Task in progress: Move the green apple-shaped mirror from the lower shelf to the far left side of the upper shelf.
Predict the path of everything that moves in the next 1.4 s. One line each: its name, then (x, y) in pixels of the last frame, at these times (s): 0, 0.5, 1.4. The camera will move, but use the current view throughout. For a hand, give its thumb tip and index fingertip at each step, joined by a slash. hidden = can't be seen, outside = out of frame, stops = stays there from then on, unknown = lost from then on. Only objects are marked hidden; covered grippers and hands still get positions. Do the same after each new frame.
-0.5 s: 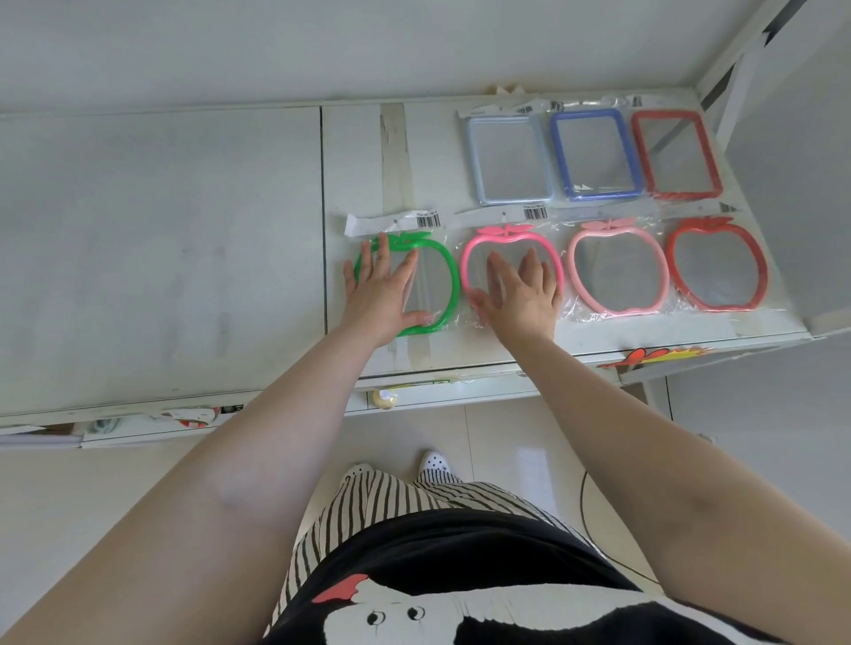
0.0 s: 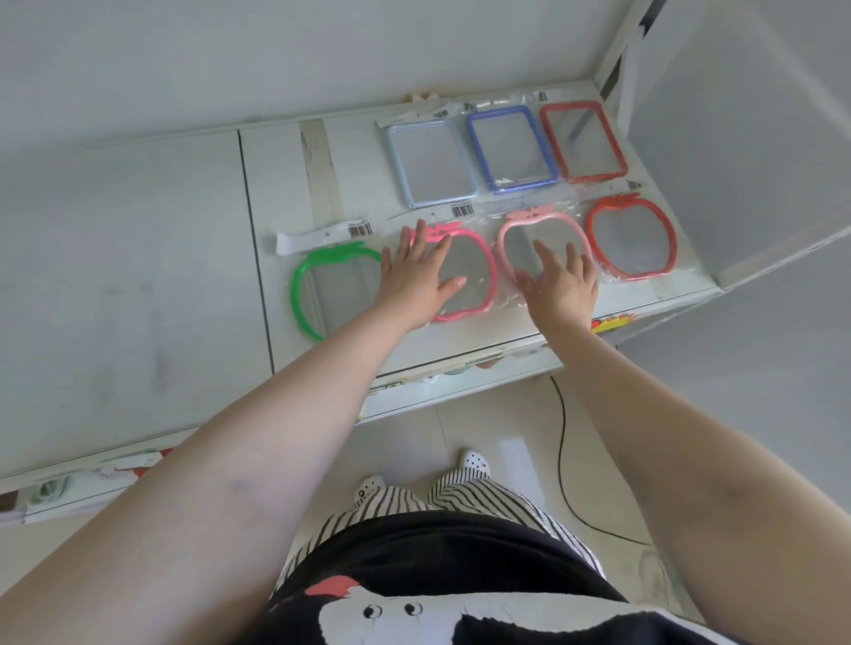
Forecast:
left hand: (461, 276)/(446, 229) (493, 275)/(477, 224) (570, 279)/(563, 229)
right hand: (523, 268)/(543, 241) (534, 271)/(544, 239) (618, 252)/(630, 224)

